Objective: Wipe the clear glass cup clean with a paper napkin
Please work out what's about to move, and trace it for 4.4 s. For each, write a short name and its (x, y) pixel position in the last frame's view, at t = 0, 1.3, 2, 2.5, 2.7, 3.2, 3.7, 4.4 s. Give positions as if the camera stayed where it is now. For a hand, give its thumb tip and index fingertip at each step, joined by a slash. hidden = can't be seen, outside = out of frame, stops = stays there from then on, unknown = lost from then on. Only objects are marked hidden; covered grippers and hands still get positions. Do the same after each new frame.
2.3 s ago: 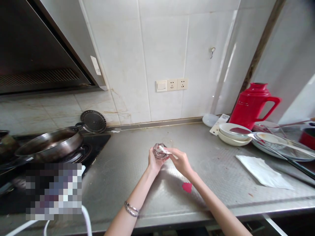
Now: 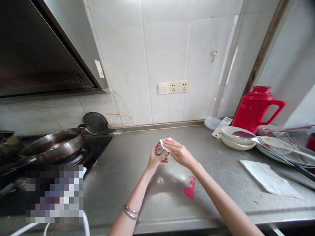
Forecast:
small folded white paper napkin: (165, 144) (169, 138) (166, 141) (166, 141) (164, 147) (165, 145) (163, 145) (162, 136)
left hand: (167, 153)/(161, 147) (165, 153)/(159, 144) (165, 153)/(158, 143) (167, 155)/(160, 145) (166, 154)/(159, 144) (163, 152)/(160, 145) (160, 148)/(161, 146) (165, 153)/(157, 142)
right hand: (170, 152)/(160, 145) (173, 141)/(169, 137) (171, 147)/(163, 141) (172, 148)/(164, 142) (172, 153)/(163, 145) (172, 153)/(164, 145) (169, 151)/(162, 143) (165, 140)/(160, 135)

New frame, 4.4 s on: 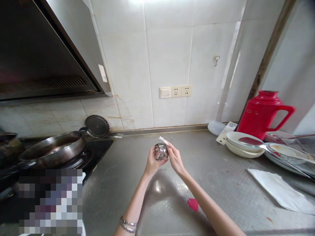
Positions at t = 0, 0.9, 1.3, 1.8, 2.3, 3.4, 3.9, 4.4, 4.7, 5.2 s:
clear glass cup: (161, 151) (159, 157) (157, 156) (157, 156) (156, 154) (158, 154) (160, 154) (158, 156) (159, 157) (161, 156)
small folded white paper napkin: (164, 141) (159, 152) (160, 154) (159, 153) (160, 152) (162, 149) (164, 146) (160, 150) (159, 150) (162, 147)
right hand: (168, 146)/(163, 140) (167, 160)/(157, 152) (166, 161)/(157, 155) (166, 161)/(157, 155) (168, 160)/(159, 154) (165, 159)/(160, 147) (168, 151)/(163, 147) (167, 158)/(158, 152) (167, 159)/(158, 153) (168, 152)/(160, 148)

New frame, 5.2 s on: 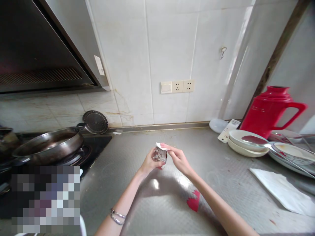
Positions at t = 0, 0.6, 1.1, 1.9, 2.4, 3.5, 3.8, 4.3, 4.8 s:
clear glass cup: (160, 155) (158, 152) (160, 153) (158, 153) (159, 155) (159, 154) (156, 149) (158, 150) (159, 151)
left hand: (165, 162)/(161, 148) (162, 158)/(161, 148) (165, 159)/(163, 151) (165, 159)/(161, 148) (167, 160)/(162, 148) (166, 159)/(162, 148) (162, 155)/(160, 149) (164, 156)/(161, 148) (161, 153)/(163, 151)
right hand: (167, 151)/(159, 147) (169, 154)/(160, 146) (165, 152)/(160, 143) (165, 157)/(158, 150) (165, 156)/(158, 151) (166, 154)/(159, 149) (164, 157)/(158, 151) (165, 157)/(159, 150) (160, 163)/(161, 142)

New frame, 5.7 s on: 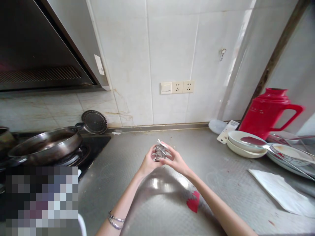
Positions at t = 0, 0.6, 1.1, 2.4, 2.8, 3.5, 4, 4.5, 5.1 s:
small folded white paper napkin: (161, 143) (163, 145) (163, 147) (160, 148) (160, 149) (161, 146) (162, 146) (162, 146) (160, 148)
left hand: (165, 163)/(159, 145) (167, 163)/(159, 147) (167, 164)/(160, 147) (166, 162)/(160, 148) (160, 155)/(158, 147) (165, 158)/(160, 149) (164, 157)/(162, 153) (169, 164)/(161, 148) (170, 166)/(162, 149)
right hand: (161, 160)/(161, 143) (166, 156)/(161, 146) (167, 157)/(161, 147) (164, 161)/(159, 149) (163, 163)/(159, 149) (166, 158)/(161, 147) (160, 164)/(161, 146) (161, 158)/(160, 147) (165, 159)/(160, 148)

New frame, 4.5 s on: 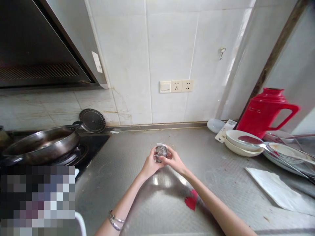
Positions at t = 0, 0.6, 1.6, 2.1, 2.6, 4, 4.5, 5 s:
left hand: (167, 163)/(160, 147) (168, 165)/(161, 148) (166, 163)/(159, 148) (167, 163)/(159, 149) (165, 159)/(158, 148) (167, 160)/(161, 151) (163, 154)/(162, 152) (166, 162)/(159, 147)
right hand: (160, 157)/(159, 146) (163, 158)/(158, 147) (163, 161)/(157, 149) (164, 157)/(158, 147) (165, 158)/(159, 147) (166, 150)/(161, 146) (160, 163)/(160, 142) (163, 155)/(161, 143)

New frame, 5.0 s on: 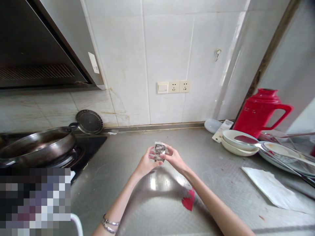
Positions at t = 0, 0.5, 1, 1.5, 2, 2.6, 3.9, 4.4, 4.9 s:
clear glass cup: (159, 152) (157, 155) (157, 159) (158, 158) (155, 154) stops
small folded white paper napkin: (159, 144) (157, 145) (154, 151) (156, 149) (157, 146) (156, 148) (155, 151) (152, 157) (152, 156)
left hand: (162, 163)/(156, 148) (165, 165)/(158, 148) (164, 166)/(158, 150) (165, 167)/(159, 151) (162, 161)/(156, 148) (163, 160)/(158, 151) (164, 160)/(159, 154) (162, 161)/(158, 156) (162, 163)/(160, 157)
right hand: (160, 156)/(158, 144) (163, 148)/(157, 148) (162, 156)/(154, 153) (163, 152)/(156, 150) (163, 152)/(157, 148) (164, 154)/(156, 149) (163, 156)/(155, 152) (161, 160)/(152, 157) (160, 161)/(151, 157)

